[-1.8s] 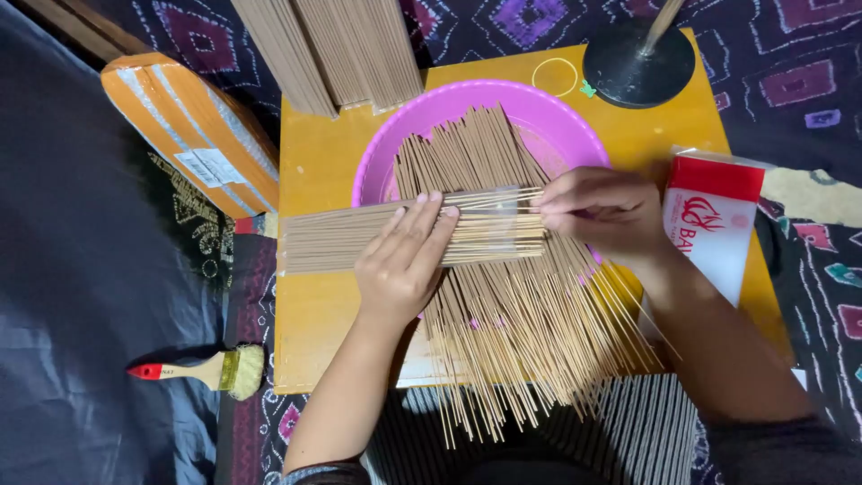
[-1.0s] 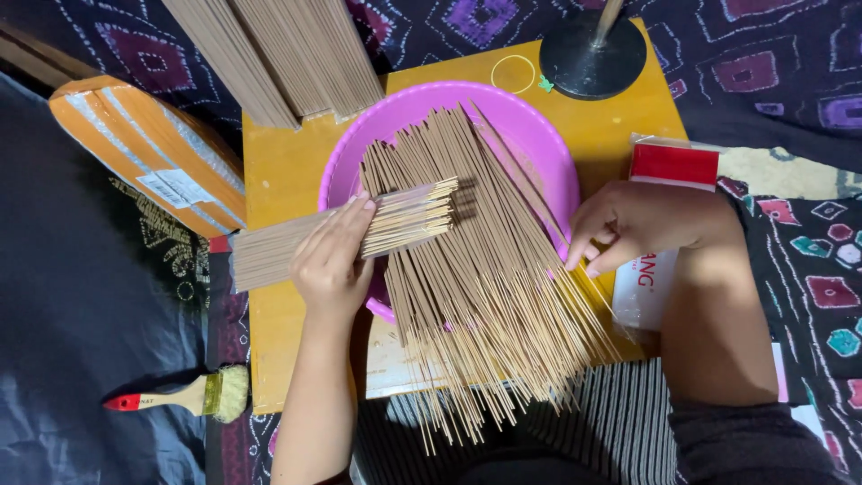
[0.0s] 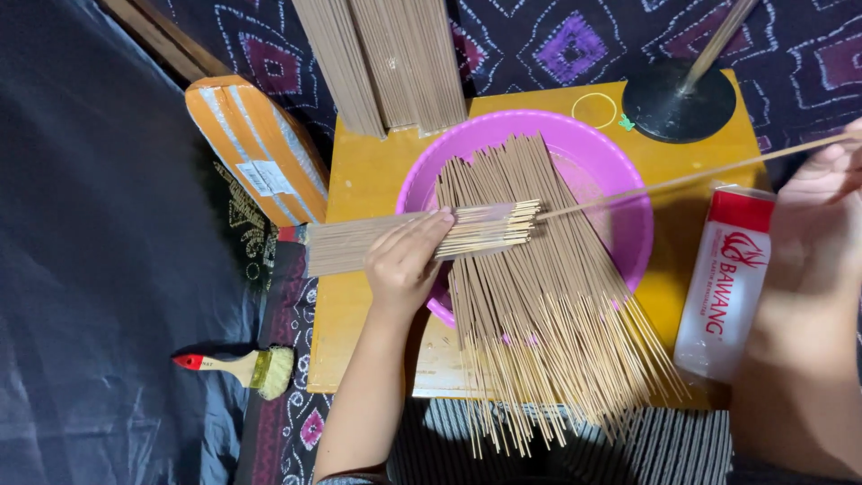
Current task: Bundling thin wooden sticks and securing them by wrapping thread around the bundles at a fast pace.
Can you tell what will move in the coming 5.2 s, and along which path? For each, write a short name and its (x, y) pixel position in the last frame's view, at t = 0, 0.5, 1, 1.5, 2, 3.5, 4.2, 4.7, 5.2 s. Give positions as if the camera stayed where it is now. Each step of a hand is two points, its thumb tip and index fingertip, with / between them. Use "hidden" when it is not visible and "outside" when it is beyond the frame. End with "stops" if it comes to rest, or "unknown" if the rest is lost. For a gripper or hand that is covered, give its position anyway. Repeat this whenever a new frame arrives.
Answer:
thin incense stick: (727, 167) (721, 165) (703, 160) (711, 156) (703, 161) hidden hidden hidden hidden
thin incense stick: hidden hidden hidden hidden hidden hidden (623, 282) (686, 217) (750, 152)
left hand: (441, 230)/(453, 220) (449, 233)/(456, 221) (447, 232)/(455, 221) (450, 234)/(456, 220) (451, 233)/(453, 216) (449, 232)/(448, 209) (449, 238)/(444, 205) (453, 240)/(452, 213) (453, 236)/(461, 218)
right hand: outside (841, 140)/(836, 129) (744, 148)/(853, 129) (721, 148)/outside (699, 161)/(852, 145) (654, 283)/(627, 275) (645, 320)/(644, 321) unknown

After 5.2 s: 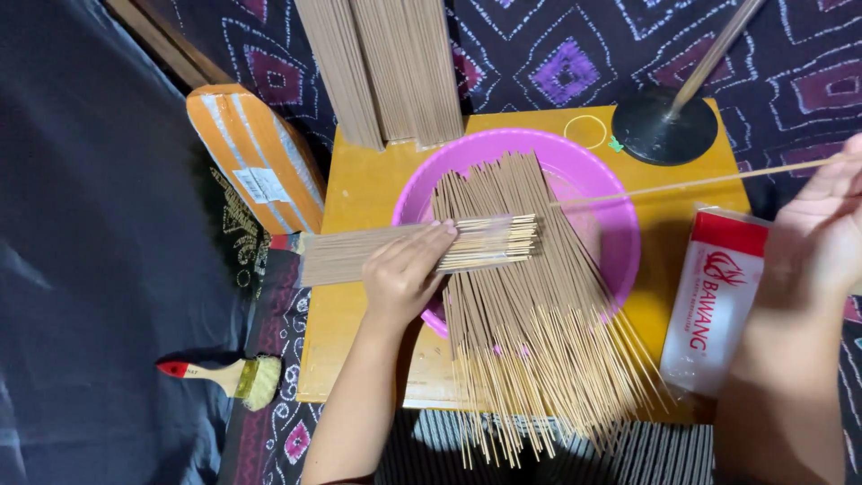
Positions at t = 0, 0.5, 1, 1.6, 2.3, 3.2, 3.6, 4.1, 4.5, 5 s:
thin incense stick: (727, 178) (718, 188) (714, 182) (695, 183) (484, 226) hidden hidden hidden hidden hidden
thin incense stick: hidden hidden hidden hidden hidden hidden (605, 298) (717, 163) (718, 164) (697, 180)
left hand: (446, 248)/(454, 231) (447, 249)/(455, 232) (443, 248)/(456, 232) (445, 245)/(457, 234) (455, 254)/(459, 237) (451, 248)/(458, 231) (451, 249)/(458, 233) (445, 246)/(457, 233) (439, 247)/(437, 212) (447, 247)/(446, 219)
right hand: outside outside (817, 167)/(853, 180) (710, 177)/(852, 166) (597, 215)/(597, 190) (668, 327)/(642, 326) (622, 330)/(625, 336) (793, 153)/(811, 145) (854, 169)/(849, 163) (790, 157)/(795, 170)

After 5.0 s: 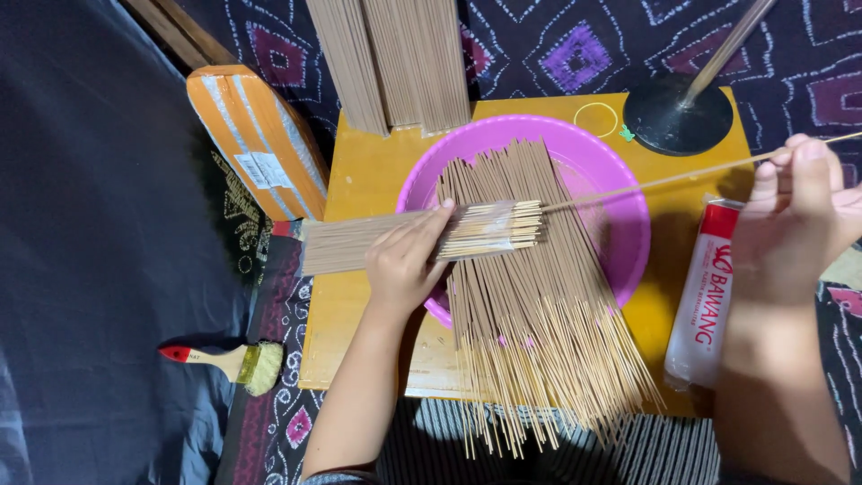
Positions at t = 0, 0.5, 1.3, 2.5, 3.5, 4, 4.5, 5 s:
thin incense stick: hidden hidden hidden hidden hidden hidden (752, 160) (718, 171)
left hand: (450, 235)/(450, 206) (447, 235)/(450, 208) (447, 232)/(448, 209) (457, 241)/(466, 223) stops
right hand: (810, 146)/(815, 160) (704, 160)/(851, 149) (751, 154)/(859, 158) (554, 266)/(543, 208) (637, 340)/(638, 344) (641, 340)/(625, 338) (835, 145)/(861, 133) outside

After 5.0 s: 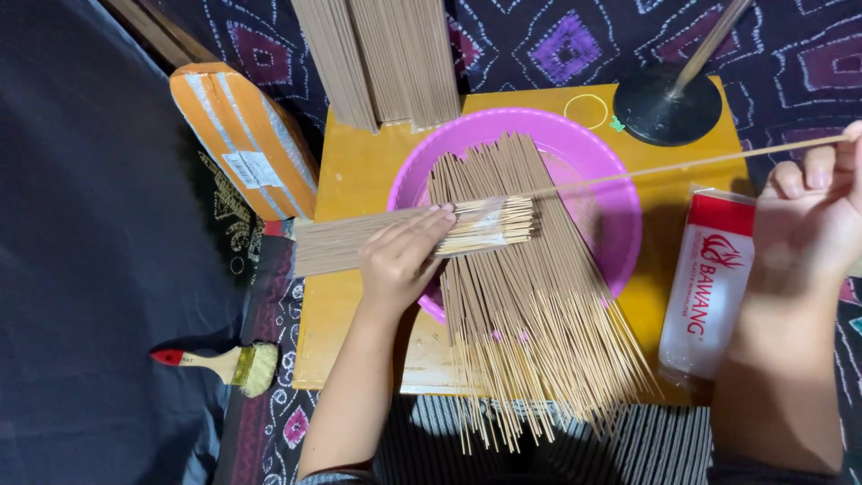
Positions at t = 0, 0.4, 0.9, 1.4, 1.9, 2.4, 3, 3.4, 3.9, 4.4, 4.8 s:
thin incense stick: (707, 160) (702, 164) (693, 166) (678, 176) (683, 173) (453, 221) hidden hidden hidden hidden hidden
thin incense stick: hidden hidden hidden hidden hidden hidden hidden (608, 281) (634, 268) (744, 154) (724, 149)
right hand: outside/(861, 135) (786, 139)/(818, 129) (725, 161)/(848, 160) (702, 167)/(831, 147) (710, 167)/(838, 167) (571, 227)/(576, 192) (632, 288)/(614, 281) (628, 321)/(614, 334) (662, 317)/(621, 305) (839, 126)/outside outside

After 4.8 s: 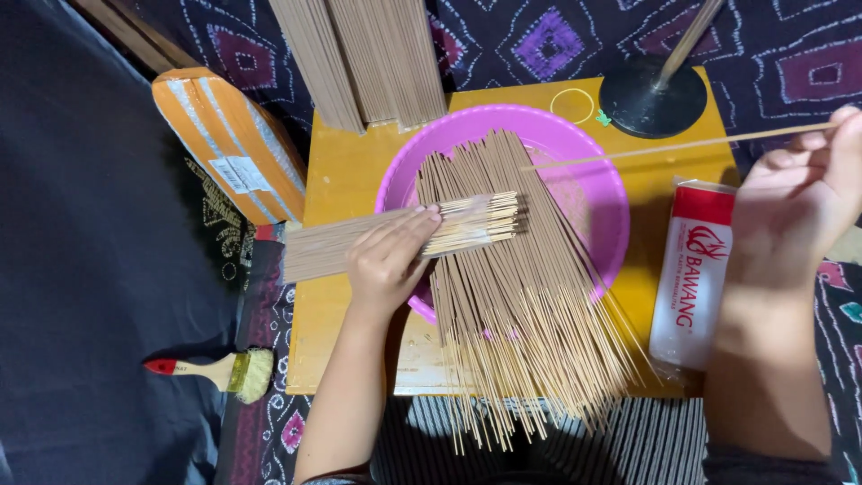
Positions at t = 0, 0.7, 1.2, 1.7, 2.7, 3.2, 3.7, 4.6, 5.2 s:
thin incense stick: (707, 141) (692, 153) (685, 154) (678, 160) (431, 227) hidden hidden hidden hidden
thin incense stick: hidden hidden hidden hidden hidden hidden hidden (727, 125) (695, 159)
right hand: (855, 123)/(854, 122) (735, 135)/(861, 126) (701, 139)/(816, 106) (675, 153)/(829, 130) (558, 233)/(552, 212) (548, 238)/(519, 216) (649, 302)/(624, 300) (828, 127)/(844, 125) (829, 128)/(842, 118)

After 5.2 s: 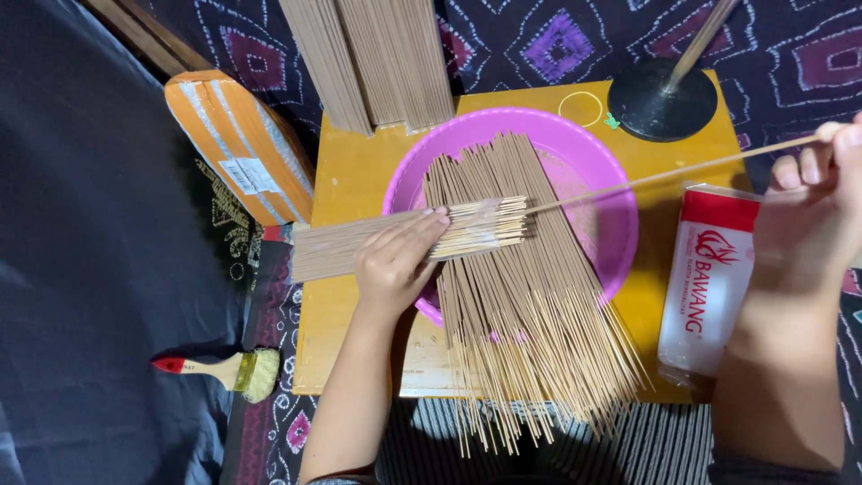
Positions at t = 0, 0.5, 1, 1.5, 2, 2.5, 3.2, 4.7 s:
thin incense stick: (707, 163) (701, 160) (695, 163) (684, 168) (552, 210) (535, 214) hidden hidden
right hand: (845, 132)/(859, 123) (775, 144)/outside (741, 158)/outside (721, 166)/(837, 152) (612, 204)/(652, 165) (633, 218)/(681, 179) (544, 252)/(524, 202) (791, 133)/(797, 127)

